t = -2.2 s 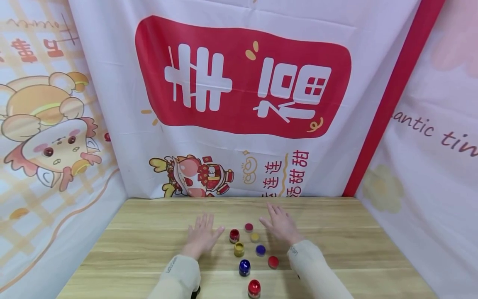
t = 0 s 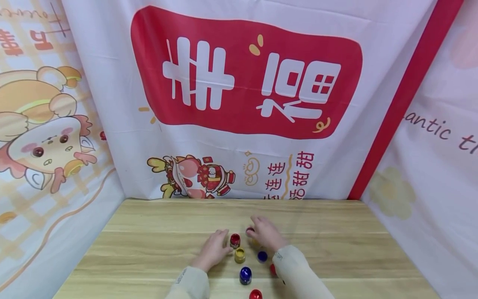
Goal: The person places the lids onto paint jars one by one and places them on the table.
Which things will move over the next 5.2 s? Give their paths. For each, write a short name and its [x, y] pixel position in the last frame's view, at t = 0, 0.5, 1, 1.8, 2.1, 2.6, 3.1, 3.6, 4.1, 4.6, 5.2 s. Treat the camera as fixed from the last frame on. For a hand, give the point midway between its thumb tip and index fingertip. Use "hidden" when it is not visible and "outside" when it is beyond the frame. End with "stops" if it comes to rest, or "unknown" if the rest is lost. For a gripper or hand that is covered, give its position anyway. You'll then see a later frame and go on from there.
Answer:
left hand: [227, 238] [229, 239] [231, 240] [233, 240] [233, 240] [232, 238] [230, 238] [231, 238] [234, 238] [237, 239] [240, 240]
right hand: [245, 223] [245, 227] [244, 229] [244, 231] [244, 231] [247, 228] [247, 227] [250, 229] [250, 231] [246, 232] [241, 237]

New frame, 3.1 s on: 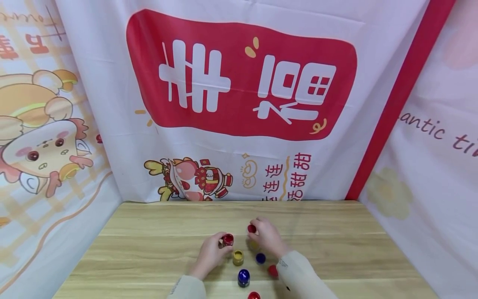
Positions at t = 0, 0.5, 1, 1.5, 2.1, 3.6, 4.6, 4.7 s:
dark red paint jar: [227, 241] [228, 240] [232, 242] [234, 243] [238, 244] stops
dark red jar lid: [252, 228] [254, 231] [255, 233] [251, 235] [245, 240] stops
left hand: [228, 240] [229, 240] [232, 240] [235, 241] [238, 242] [240, 243] stops
right hand: [245, 228] [248, 231] [247, 233] [243, 234] [239, 239] stops

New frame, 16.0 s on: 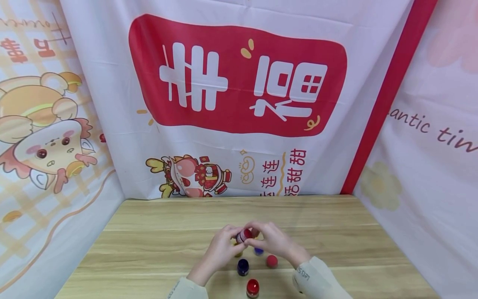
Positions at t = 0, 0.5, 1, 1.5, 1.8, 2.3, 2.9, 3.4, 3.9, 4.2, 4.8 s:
dark red paint jar: [241, 238] [241, 237] [241, 238] [240, 238] [241, 238] [242, 237] [241, 236] [243, 234] [249, 232] [253, 231] [262, 232]
dark red jar lid: [247, 233] [246, 234] [248, 234] [246, 234] [247, 234] [248, 234] [247, 233] [249, 231] [254, 228] [259, 227] [266, 228]
right hand: [240, 236] [241, 234] [241, 235] [240, 235] [240, 235] [241, 236] [240, 236] [241, 232] [246, 230] [251, 229] [258, 229]

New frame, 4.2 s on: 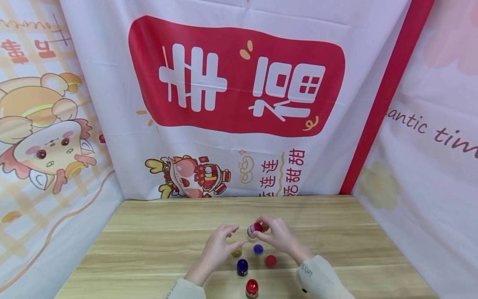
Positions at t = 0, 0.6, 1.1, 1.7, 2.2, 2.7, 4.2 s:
dark red paint jar: [252, 231] [261, 232] [268, 234] [276, 238] [278, 243] [278, 245] [277, 247]
dark red jar lid: [258, 227] [265, 228] [272, 229] [279, 235] [280, 239] [279, 241] hidden
left hand: [239, 232] [235, 234] [231, 237] [229, 241] [227, 243] stops
right hand: [250, 229] [257, 229] [264, 231] [271, 236] [272, 241] [272, 242] [266, 233]

